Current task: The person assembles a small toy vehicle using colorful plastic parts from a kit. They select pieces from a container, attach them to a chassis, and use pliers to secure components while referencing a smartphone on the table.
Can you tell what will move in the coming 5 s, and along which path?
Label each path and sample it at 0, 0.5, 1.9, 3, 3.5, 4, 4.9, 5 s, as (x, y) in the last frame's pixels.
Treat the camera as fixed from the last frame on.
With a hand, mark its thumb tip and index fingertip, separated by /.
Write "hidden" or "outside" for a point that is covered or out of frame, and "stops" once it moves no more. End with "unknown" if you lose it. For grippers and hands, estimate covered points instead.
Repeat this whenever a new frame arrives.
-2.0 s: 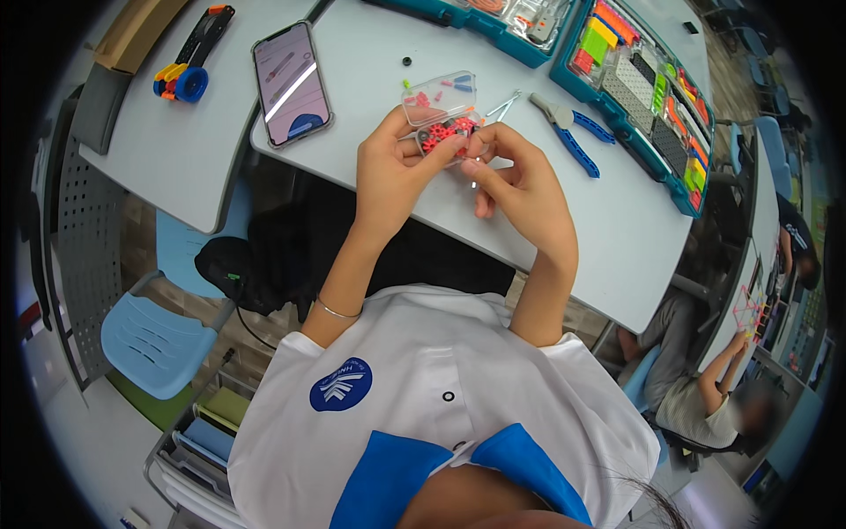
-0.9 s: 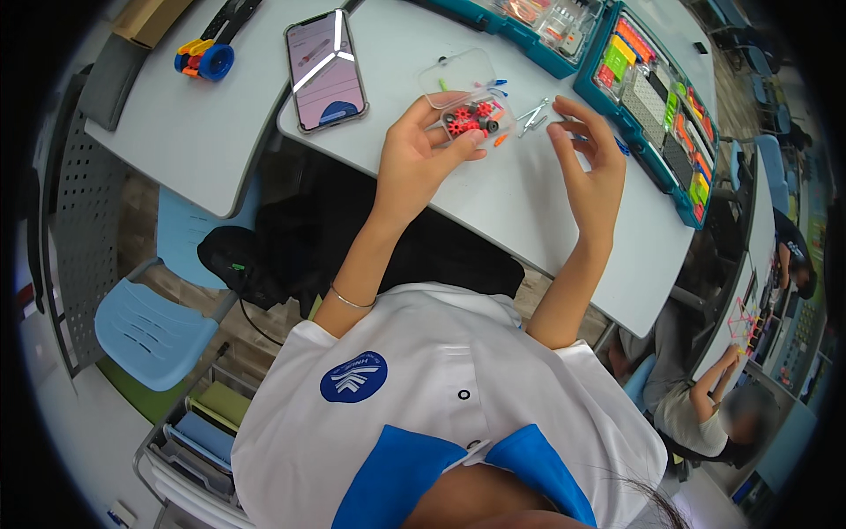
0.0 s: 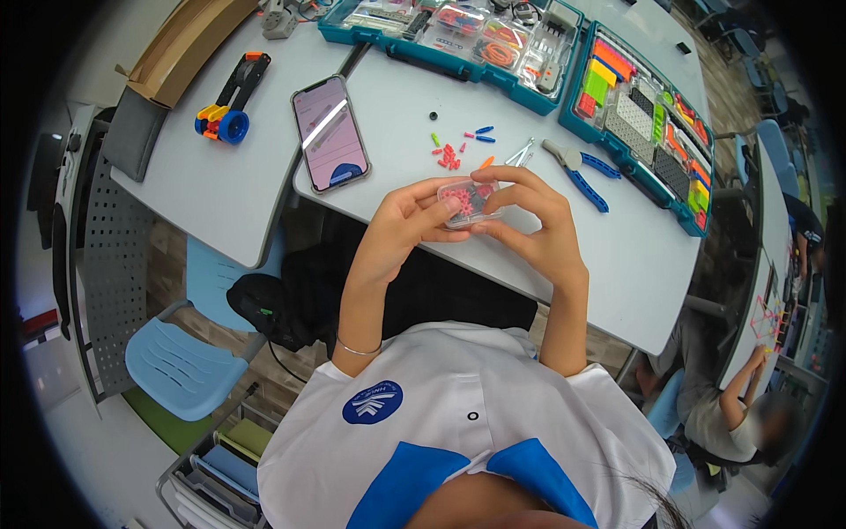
small clear parts box: (468, 202) (482, 197) (495, 185) (495, 189) (493, 190) (498, 179) (451, 24) (450, 23)
left hand: (448, 191)/(467, 182) (453, 197)/(448, 169) (329, 153)/(334, 134) (304, 159)/(318, 140) (303, 160)/(317, 143) (296, 163)/(284, 139) (296, 158)/(285, 137) (306, 160)/(284, 141)
right hand: (481, 227)/(491, 211) (480, 213)/(488, 175) (495, 192)/(503, 164) (493, 196)/(501, 167) (492, 197)/(498, 169) (498, 189)/(500, 157) (444, 42)/(455, 8) (449, 38)/(459, 12)

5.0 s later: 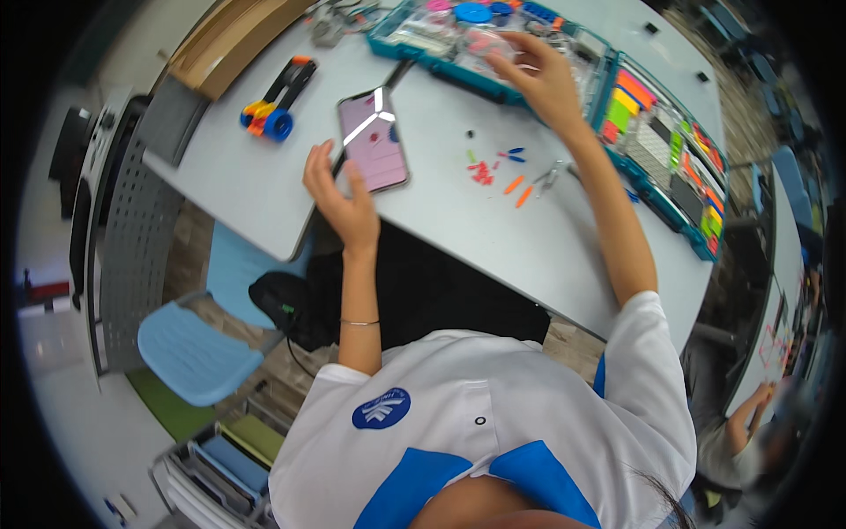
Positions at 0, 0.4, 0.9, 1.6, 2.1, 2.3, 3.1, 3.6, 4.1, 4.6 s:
small clear parts box: (488, 49) (479, 196) (474, 203) (476, 203) (476, 199) (469, 193) (462, 197) (492, 56) (483, 49) (484, 59)
small red gear: hidden hidden hidden hidden (520, 161) (524, 160) (541, 156) stops
left hand: (347, 164)/(328, 145) (482, 222)/(467, 178) (479, 228)/(461, 178) (477, 229)/(455, 153) (478, 225)/(451, 147) (475, 215)/(430, 141) (477, 215)/(458, 170) (481, 206)/(464, 161) (473, 204)/(464, 170) (405, 171)/(406, 152)
right hand: (487, 62)/(496, 39) (493, 218)/(486, 167) (489, 193)/(492, 178) (509, 205)/(493, 193) (524, 170)/(530, 159) (547, 156)/(551, 149) (490, 223)/(468, 193) (489, 61)/(486, 43) (472, 67)/(476, 49) (501, 4)/(510, 7)

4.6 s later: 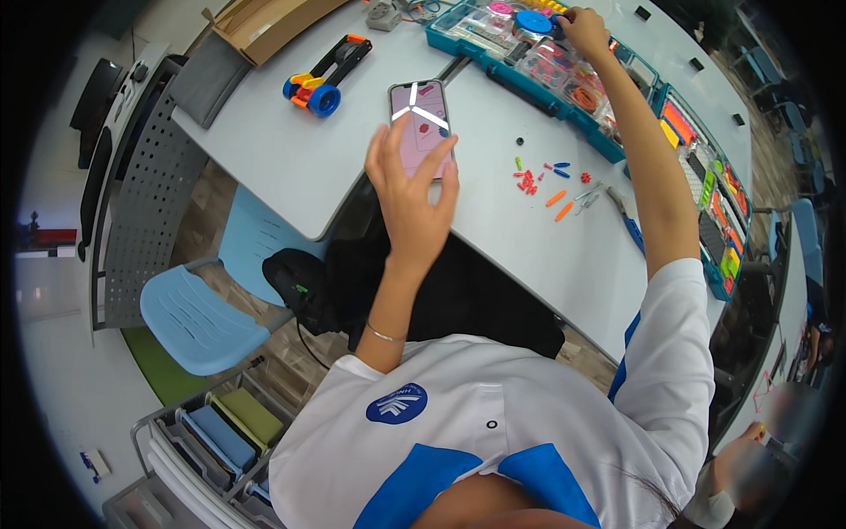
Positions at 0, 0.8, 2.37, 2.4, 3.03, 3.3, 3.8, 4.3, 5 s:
dark blue gear: (566, 16) (596, 191) (596, 205) (595, 199) (591, 196) (592, 196) (586, 189) (581, 181) (581, 181)
left hand: (452, 166)/(456, 147) (396, 159)/(394, 146) (402, 168)/(404, 152) (400, 168)/(403, 151) (395, 167)/(396, 149) (397, 171)/(400, 151) (401, 174)/(395, 146) (414, 175)/(417, 156) (413, 169)/(416, 153)
right hand: (557, 17)/(565, 21) (605, 186)/(602, 176) (594, 220)/(598, 216) (592, 219)/(596, 214) (581, 222)/(588, 212) (585, 224)/(593, 214) (546, 247)/(556, 185) (532, 230)/(537, 173) (535, 230)/(537, 174)

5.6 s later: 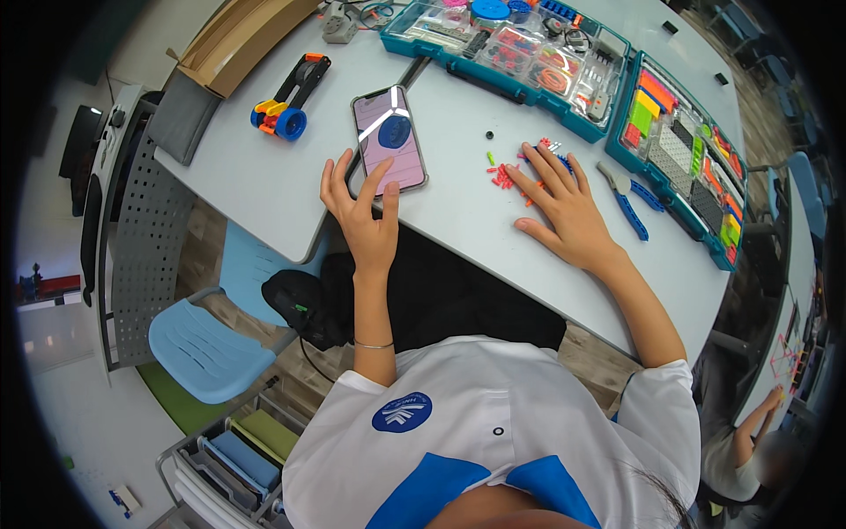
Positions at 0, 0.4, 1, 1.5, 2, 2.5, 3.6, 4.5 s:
toy vehicle chassis with blue wheels: (290, 101) (290, 101) (290, 101) (290, 101) (290, 101) (290, 101) (288, 96) (433, 158)
large light blue disc wheel: (489, 9) (489, 9) (489, 8) outside (479, 9) (487, 9) (499, 11) hidden
bunch of small colorful pins and rods: (506, 175) (506, 175) (506, 175) (506, 175) (506, 175) (506, 175) (489, 162) hidden
left hand: (391, 181)/(391, 165) (385, 180)/(382, 163) (463, 190)/(443, 163) (456, 189)/(445, 166) (450, 188)/(442, 171) (453, 187)/(451, 172) (303, 121)/(248, 97) (454, 201)/(348, 121)
right hand: (516, 224)/(511, 169) (518, 221)/(513, 170) (474, 16)/(498, 4) outside (467, 14)/(482, 10) (465, 20)/(484, 9) (455, 184)/(477, 117) (528, 205)/(547, 132)

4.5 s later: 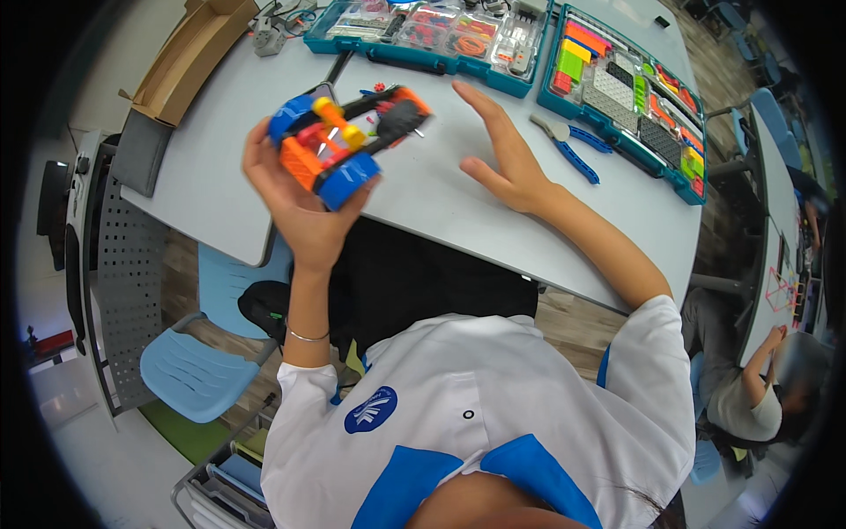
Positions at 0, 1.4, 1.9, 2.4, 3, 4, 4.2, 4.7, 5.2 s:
toy vehicle chassis with blue wheels: (346, 136) (497, 174) (516, 189) (523, 183) (525, 182) (533, 171) (530, 171) (523, 173) (522, 171)
left hand: (378, 173)/(266, 119) (475, 187)/(444, 147) (504, 186)/(477, 152) (484, 179)/(485, 160) (486, 173)/(480, 155) (388, 27)/(404, 32) (409, 23)/(407, 27) (407, 44)/(423, 22) (395, 26)/(406, 9)
right hand: (458, 166)/(463, 91) (494, 244)/(520, 162) (503, 234)/(517, 186) (520, 220)/(518, 183) (515, 217)/(521, 182) (524, 210)/(538, 167) (523, 211)/(538, 162) (517, 212)/(534, 161) (515, 211)/(533, 164)

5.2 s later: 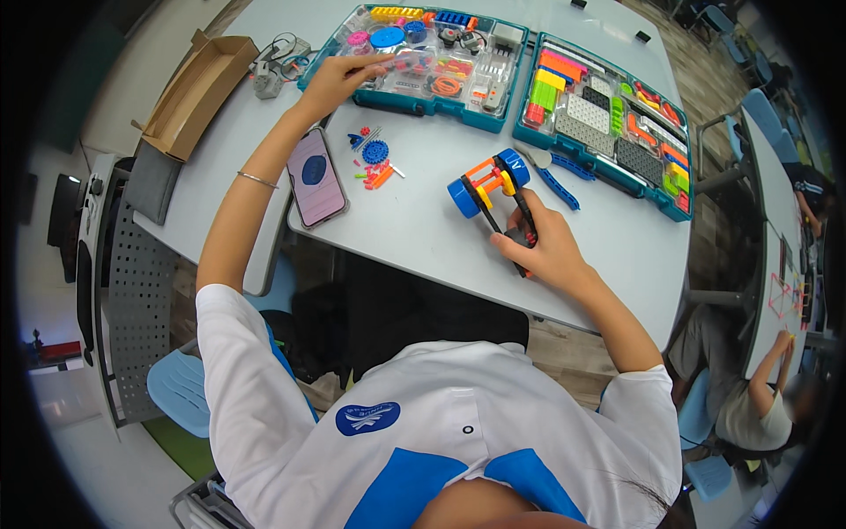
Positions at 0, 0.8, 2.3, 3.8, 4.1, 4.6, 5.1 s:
small clear parts box: (403, 79) (437, 150) (419, 229) (416, 223) stops
toy vehicle chassis with blue wheels: (500, 205) (501, 204) (499, 181) (488, 182) (493, 178) (500, 189) (496, 181)
left hand: (380, 70)/(390, 52) (424, 164)/(426, 133) (424, 249)/(414, 212) (471, 148)/(483, 123) (487, 161)/(494, 139) (484, 184)/(493, 129) (472, 164)/(485, 138)
right hand: (494, 244)/(513, 197) (496, 243)/(514, 194) (445, 231)/(428, 203) (524, 213)/(515, 163) (512, 206)/(517, 162) (504, 171)/(502, 159) (506, 153)/(511, 142)

